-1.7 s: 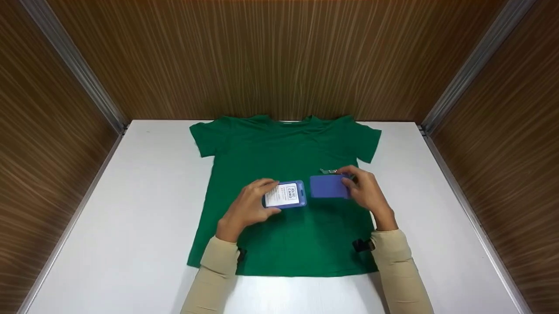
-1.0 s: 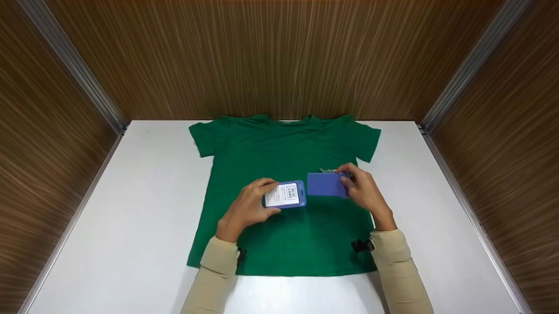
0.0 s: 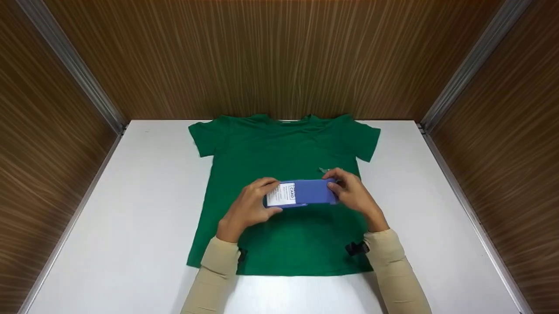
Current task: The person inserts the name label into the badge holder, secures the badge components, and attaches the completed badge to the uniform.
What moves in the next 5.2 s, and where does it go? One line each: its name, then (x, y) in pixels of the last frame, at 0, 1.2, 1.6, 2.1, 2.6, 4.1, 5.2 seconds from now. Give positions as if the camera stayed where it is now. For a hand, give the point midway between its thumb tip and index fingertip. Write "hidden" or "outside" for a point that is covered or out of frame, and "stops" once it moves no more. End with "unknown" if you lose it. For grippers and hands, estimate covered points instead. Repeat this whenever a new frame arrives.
blue badge back cover: (316, 191) (317, 193) (318, 192) (316, 193) (312, 195) (302, 194) (298, 196)
right hand: (331, 179) (330, 181) (332, 180) (330, 181) (326, 183) (323, 184) (319, 187)

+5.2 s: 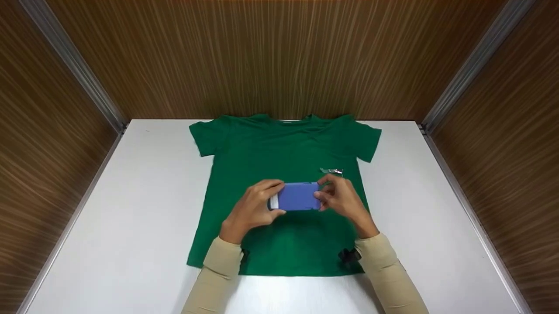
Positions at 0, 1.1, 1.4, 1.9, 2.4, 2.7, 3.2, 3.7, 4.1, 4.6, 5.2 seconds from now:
right hand: (320, 187) (317, 190) (317, 190) (317, 191) (317, 191) (317, 191) (316, 189) (317, 185) (334, 171) stops

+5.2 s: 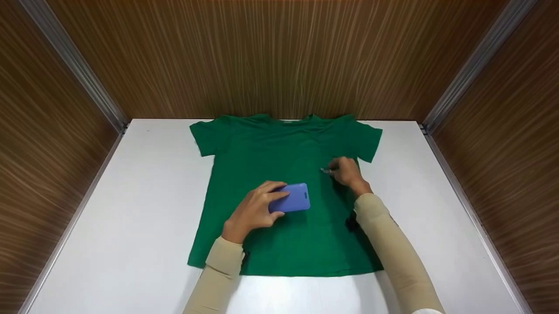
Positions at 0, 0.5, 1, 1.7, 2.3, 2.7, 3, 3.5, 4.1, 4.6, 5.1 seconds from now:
metal badge clip with clear strap: (331, 171) (330, 174) (330, 177) (324, 186) (316, 193) (315, 193) (315, 193) (314, 194) (313, 195) (304, 193) (298, 195)
right hand: (335, 168) (333, 172) (332, 174) (327, 183) (319, 190) (318, 190) (317, 190) (318, 190) (317, 190) (311, 186) (304, 188)

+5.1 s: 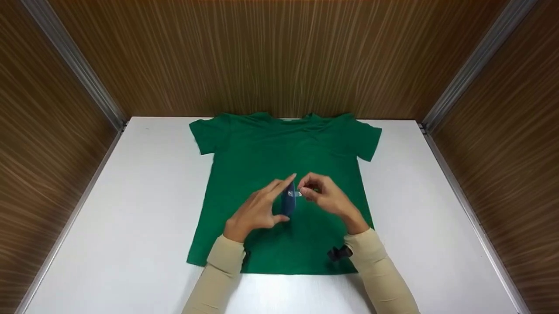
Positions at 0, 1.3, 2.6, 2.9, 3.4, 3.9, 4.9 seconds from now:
blue badge holder with white name label: (288, 201) (289, 211) (287, 208) (284, 212) (286, 208) stops
blue badge back cover: (288, 201) (289, 211) (287, 208) stops

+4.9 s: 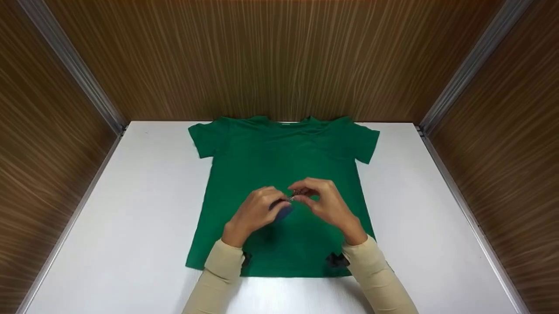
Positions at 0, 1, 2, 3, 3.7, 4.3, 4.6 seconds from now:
blue badge holder with white name label: (281, 210) (282, 213) (281, 218) (277, 224) (283, 214) stops
blue badge back cover: (282, 211) (283, 214) (282, 219) (277, 224) (284, 215) stops

